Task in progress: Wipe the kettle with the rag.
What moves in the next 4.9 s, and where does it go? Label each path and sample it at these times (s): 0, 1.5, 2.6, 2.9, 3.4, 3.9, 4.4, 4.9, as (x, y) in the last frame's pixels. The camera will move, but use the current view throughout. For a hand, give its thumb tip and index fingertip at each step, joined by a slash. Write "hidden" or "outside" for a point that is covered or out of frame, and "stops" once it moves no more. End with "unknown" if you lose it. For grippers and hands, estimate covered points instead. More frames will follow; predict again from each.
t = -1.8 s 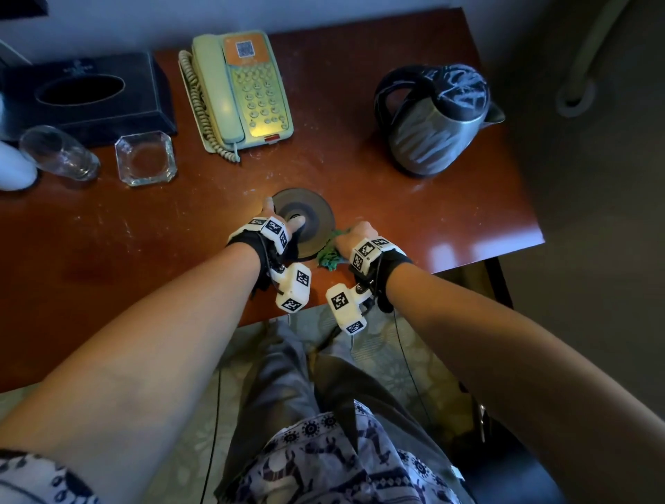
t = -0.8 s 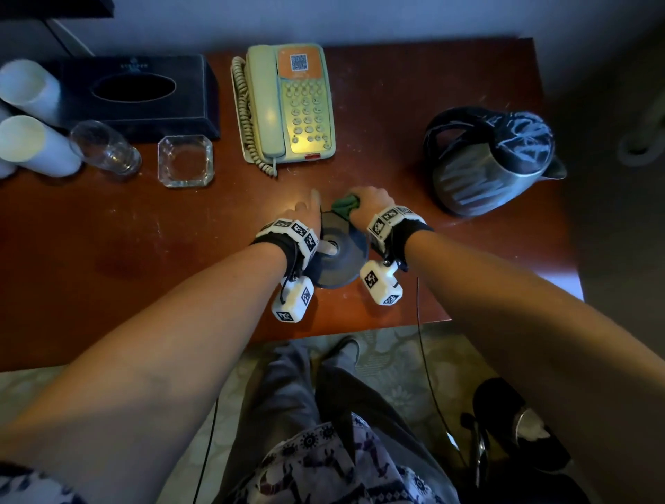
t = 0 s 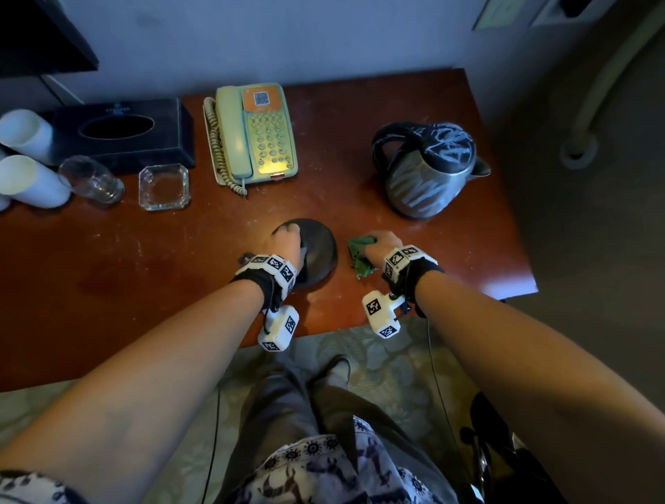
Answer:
round black kettle base: (304, 253) (147, 45) (257, 86) (262, 85) (232, 83) (175, 79) (120, 81) (89, 52)
green rag: (361, 256) (249, 54) (259, 39) (257, 110) (270, 131) (226, 90) (112, 20) (101, 94)
left hand: (302, 245)/(292, 232) outside/(163, 20) outside/(286, 53) outside/(278, 68) outside/(248, 65) outside/(199, 47) outside/(136, 25) outside/(114, 22)
right hand: (359, 249)/(357, 241) (236, 47)/(247, 7) (266, 64)/(247, 22) (273, 128)/(244, 100) (285, 145)/(253, 138) (237, 118)/(214, 81) (147, 70)/(88, 10) (124, 125)/(90, 84)

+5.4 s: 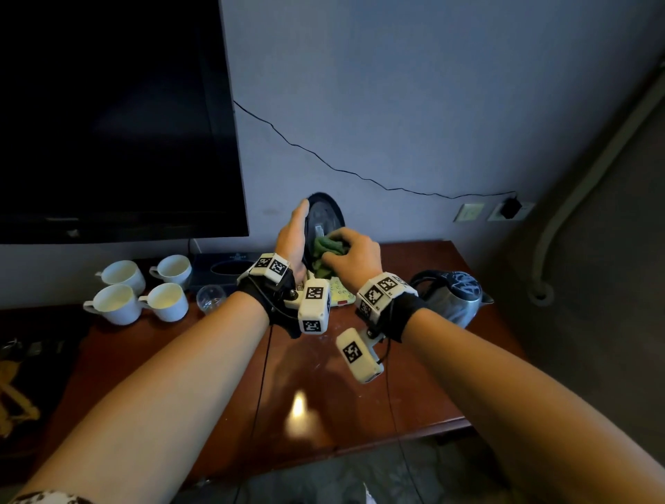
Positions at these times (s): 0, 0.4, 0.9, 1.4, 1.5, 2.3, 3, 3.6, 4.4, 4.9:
round black kettle base: (323, 231) (329, 234) (330, 235) (328, 240) (329, 238) (345, 226) (341, 238) (363, 229) (374, 231) (376, 249)
green rag: (328, 253) (353, 241) (347, 242) (350, 229) (348, 222) (370, 230) (357, 228) (388, 229) (413, 230) (412, 247)
left hand: (313, 201)/(324, 222) (317, 198)/(331, 218) (321, 200)/(333, 221) (322, 204)/(336, 225) (326, 200)/(338, 223) (341, 185)/(352, 212) (320, 202)/(331, 225) (350, 200)/(344, 217) (357, 218)/(355, 218) (362, 245)/(360, 243)
right hand: (325, 259)/(324, 244) (355, 243)/(354, 233) (345, 242)/(346, 234) (349, 233)/(345, 225) (348, 227)/(344, 216) (371, 232)/(368, 223) (335, 265)/(337, 235) (386, 219)/(382, 220) (398, 208)/(400, 221) (398, 242)/(405, 249)

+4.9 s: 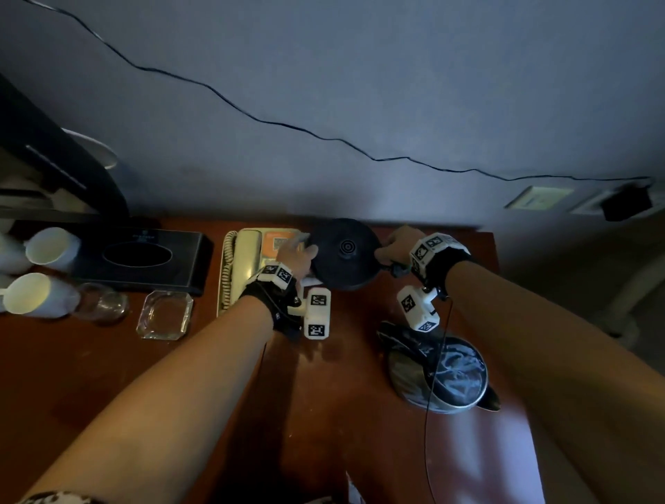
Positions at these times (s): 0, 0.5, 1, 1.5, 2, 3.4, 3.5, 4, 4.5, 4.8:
round black kettle base: (344, 254) (351, 273) stops
steel kettle with black handle: (437, 371) (437, 371) (437, 371) (437, 371) (431, 379) (246, 429) (246, 429) (246, 429) (246, 429) (242, 424)
green rag: (398, 269) (387, 272) (389, 275) (408, 282) (433, 305) (247, 394) (245, 398) (236, 400) (280, 383) (261, 407)
left hand: (318, 249)/(318, 241) (341, 273)/(327, 274) (346, 259)/(334, 258) (384, 333)/(397, 304) (405, 350)/(418, 333) (192, 382)/(204, 347) (200, 375)/(215, 364) (213, 387)/(222, 396) (206, 430)/(202, 371) (209, 473)/(212, 375)
right hand: (373, 260)/(388, 266) (374, 263)/(387, 267) (387, 257)/(378, 258) (417, 263)/(411, 258) (449, 299)/(443, 291) (260, 371)/(255, 361) (261, 373)/(255, 365) (207, 440)/(234, 395) (283, 386)/(278, 367) (269, 423)/(262, 391)

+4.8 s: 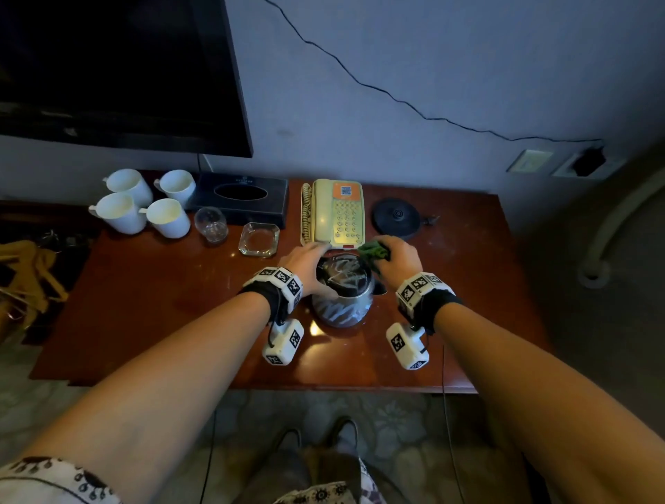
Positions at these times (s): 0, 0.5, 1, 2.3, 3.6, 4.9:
green rag: (373, 253) (359, 272) (366, 270) (372, 254) (335, 270) (338, 254)
left hand: (337, 298)/(329, 245) (341, 297)/(334, 256) (338, 287)/(332, 251) (350, 288)/(335, 247) (322, 274)/(320, 256) (324, 276)/(320, 257)
right hand: (380, 260)/(372, 243) (369, 281)/(357, 263) (373, 274)/(364, 262) (370, 261)/(367, 251) (348, 274)/(329, 260) (345, 260)/(334, 247)

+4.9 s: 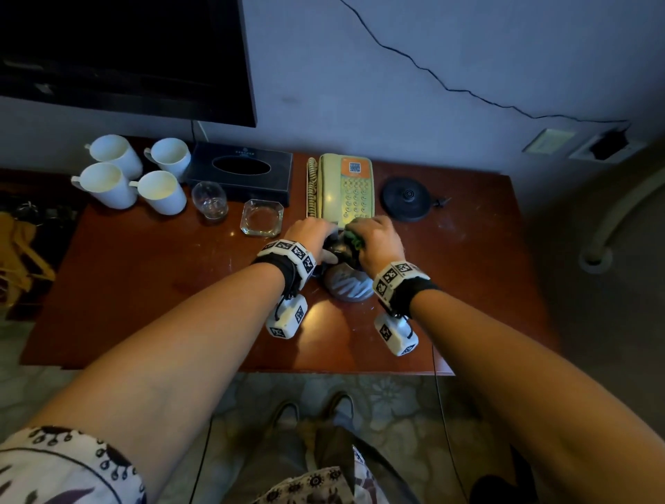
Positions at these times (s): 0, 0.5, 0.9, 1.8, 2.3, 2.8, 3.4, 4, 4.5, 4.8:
steel kettle with black handle: (346, 268) (357, 265) (354, 266) (348, 266) (344, 265) (347, 274) (333, 291) (345, 284) (354, 284) (354, 283)
green rag: (352, 239) (389, 252) (367, 265) (366, 254) (350, 265) (382, 276) (388, 292) (398, 285) (394, 293) (388, 275)
left hand: (337, 261)/(332, 241) (334, 263)/(330, 247) (336, 263)/(330, 245) (348, 242)/(361, 228) (350, 239)/(361, 230) (364, 245)/(348, 240) (326, 295)/(358, 262) (353, 295)/(350, 248) (362, 291)/(352, 250) (362, 292)/(353, 248)
right hand: (360, 245)/(348, 231) (393, 257)/(383, 242) (372, 279)/(365, 261) (371, 266)/(362, 245) (353, 272)/(345, 256) (380, 280)/(374, 275) (386, 300)/(385, 280) (398, 291)/(396, 285) (414, 279)/(403, 291) (394, 269)/(392, 262)

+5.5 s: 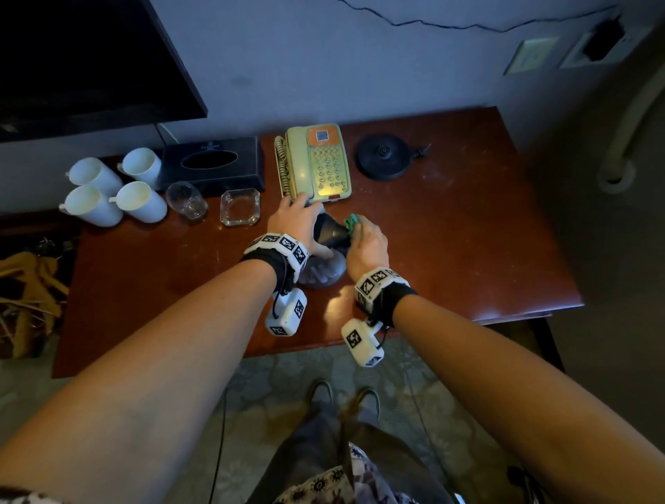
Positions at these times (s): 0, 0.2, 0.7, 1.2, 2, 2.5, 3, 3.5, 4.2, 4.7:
green rag: (351, 223) (366, 226) (342, 231) (370, 238) (376, 265) (348, 254) (349, 255) (350, 255) (372, 277) (363, 258)
right hand: (359, 225)/(355, 217) (379, 227)/(368, 231) (350, 238)/(346, 218) (371, 246)/(371, 257) (383, 253)/(381, 255) (356, 257)/(356, 242) (356, 248)/(357, 249) (353, 256)/(354, 241) (370, 285)/(370, 267) (362, 260)/(366, 253)

